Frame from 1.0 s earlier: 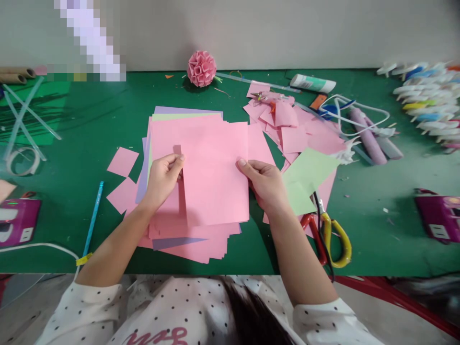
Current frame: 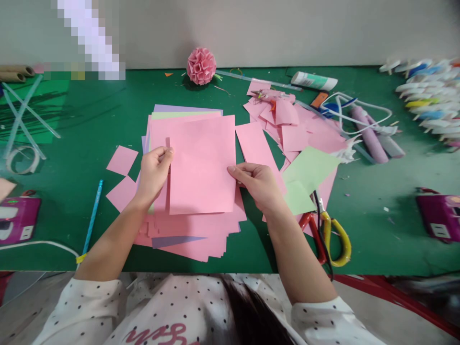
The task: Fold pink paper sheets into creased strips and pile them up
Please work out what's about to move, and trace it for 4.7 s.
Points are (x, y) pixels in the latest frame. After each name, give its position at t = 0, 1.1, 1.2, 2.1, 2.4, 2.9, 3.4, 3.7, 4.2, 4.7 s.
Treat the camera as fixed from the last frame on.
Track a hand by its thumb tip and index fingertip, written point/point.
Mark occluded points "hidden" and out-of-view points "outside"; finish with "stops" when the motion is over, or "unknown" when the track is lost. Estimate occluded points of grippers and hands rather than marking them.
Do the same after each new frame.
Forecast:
pink folded paper sheet: (203, 165) (216, 147) (215, 148) (206, 141) (205, 137) (199, 129) (199, 97) (214, 164) (213, 171) (211, 176)
left hand: (174, 149)/(170, 165) (190, 160)/(178, 178) (190, 158)/(177, 178) (182, 151)/(170, 170) (180, 149)/(169, 168) (173, 145)/(161, 167) (171, 141)/(163, 132) (181, 147)/(187, 138) (192, 181)/(197, 169) (205, 237)/(200, 206)
right hand: (227, 167)/(228, 176) (235, 161)/(241, 176) (237, 159)/(241, 174) (231, 165)/(233, 175) (233, 163)/(233, 175) (227, 169)/(228, 176) (258, 168)/(256, 159) (221, 202)/(215, 201) (195, 210)/(190, 205) (204, 215)/(192, 200)

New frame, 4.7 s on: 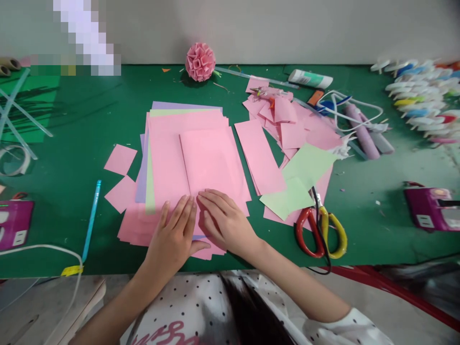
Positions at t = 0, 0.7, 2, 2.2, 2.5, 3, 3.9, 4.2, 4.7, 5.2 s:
pink folded paper sheet: (213, 174) (211, 173) (211, 178) (209, 181) (212, 180) (204, 194) (201, 217) (208, 214) (224, 193) (215, 167)
left hand: (207, 235)/(202, 204) (210, 237)/(201, 211) (211, 239)/(200, 206) (208, 235)/(197, 206) (198, 222)/(195, 208) (192, 200)/(185, 195) (208, 181)/(206, 186) (203, 183)/(199, 187) (183, 181)/(181, 184) (172, 151)/(171, 153)
right hand: (207, 214)/(193, 199) (195, 207)/(189, 189) (182, 142)/(177, 126) (184, 147)/(181, 136) (190, 139)/(185, 126) (202, 172)/(202, 145) (207, 179)/(210, 180) (219, 168)/(221, 175) (258, 146)/(259, 152) (262, 143)/(261, 149)

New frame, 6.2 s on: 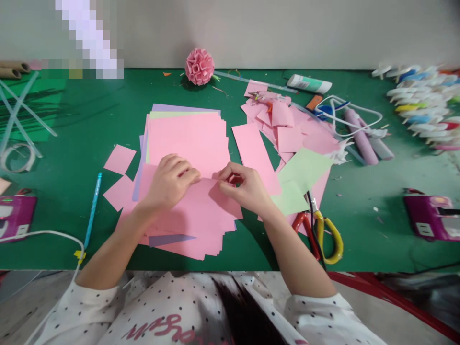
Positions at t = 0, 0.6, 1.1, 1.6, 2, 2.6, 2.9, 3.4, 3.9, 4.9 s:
pink folded paper sheet: (190, 201) (190, 204) (197, 211) (222, 180) (207, 167) (193, 151) (194, 158) (197, 179) (214, 167) (182, 179)
left hand: (201, 178)/(197, 182) (196, 176)/(194, 177) (192, 181)/(190, 186) (168, 165)/(171, 168) (179, 161)/(182, 153) (176, 154)/(162, 174) (174, 153)/(163, 173) (187, 178)/(201, 180) (189, 169)/(191, 168) (156, 178)/(177, 163)
right hand: (222, 185)/(224, 186) (213, 177)/(214, 182) (215, 176)/(214, 180) (259, 149)/(260, 153) (244, 163)/(237, 151) (231, 165)/(239, 139) (224, 169)/(225, 147) (221, 187)/(212, 151) (267, 150)/(237, 141) (217, 175)/(205, 153)

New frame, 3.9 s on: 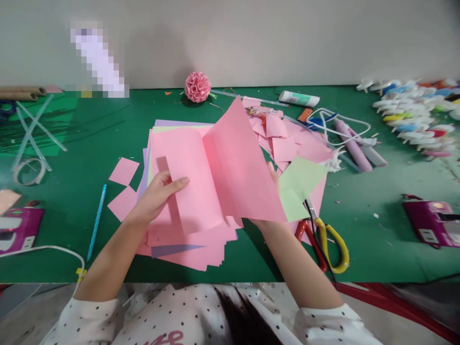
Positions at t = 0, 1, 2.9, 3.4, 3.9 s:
pink folded paper sheet: (214, 177) (185, 189) (209, 162) (204, 160) (205, 161)
left hand: (191, 179)/(193, 178) (160, 188)/(180, 174) (182, 172)/(171, 155) (181, 172)/(168, 149) (176, 170)/(178, 164)
right hand: (262, 161)/(235, 153) (217, 185)/(205, 164) unknown

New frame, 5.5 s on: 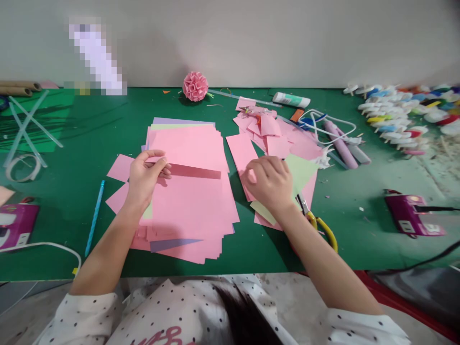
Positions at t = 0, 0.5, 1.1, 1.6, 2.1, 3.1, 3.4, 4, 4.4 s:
pink folded paper sheet: (190, 151) (188, 150) (195, 160) (203, 182) (204, 200) (193, 183) (191, 190) (208, 185) (207, 183)
left hand: (168, 160)/(164, 155) (177, 166)/(169, 150) (166, 164)/(151, 147) (169, 167)/(156, 149) (163, 166)/(154, 151) (188, 176)/(189, 170) (186, 186)/(191, 167) (161, 169)/(159, 146) (190, 182)/(189, 163)
right hand: (251, 169)/(245, 171) (205, 169)/(195, 166) (196, 181)/(187, 177) (196, 201)/(189, 193) (201, 222)/(193, 223) (189, 205)/(204, 165) (186, 210)/(203, 165) (248, 185)/(247, 172) (249, 149)/(261, 162)

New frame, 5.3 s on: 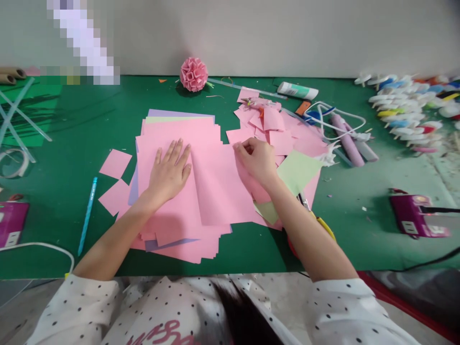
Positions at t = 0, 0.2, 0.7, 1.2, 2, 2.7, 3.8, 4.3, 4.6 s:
pink folded paper sheet: (196, 185) (196, 185) (197, 187) (196, 184) (196, 185) (195, 178) (195, 176) (198, 178) (203, 177)
left hand: (189, 165)/(191, 146) (188, 165)/(191, 146) (189, 165)/(190, 146) (189, 164)/(189, 145) (190, 187)/(190, 166) (187, 183)/(190, 167) (190, 201)/(192, 177) (195, 232)/(196, 206) (192, 228)/(197, 204)
right hand: (237, 144)/(239, 153) (236, 147)/(239, 156) (239, 150)/(241, 159) (242, 149)/(245, 156) (245, 169)/(251, 184) (243, 185)/(249, 194) (247, 187)/(250, 193) (253, 198)/(259, 201) (266, 198)/(268, 196)

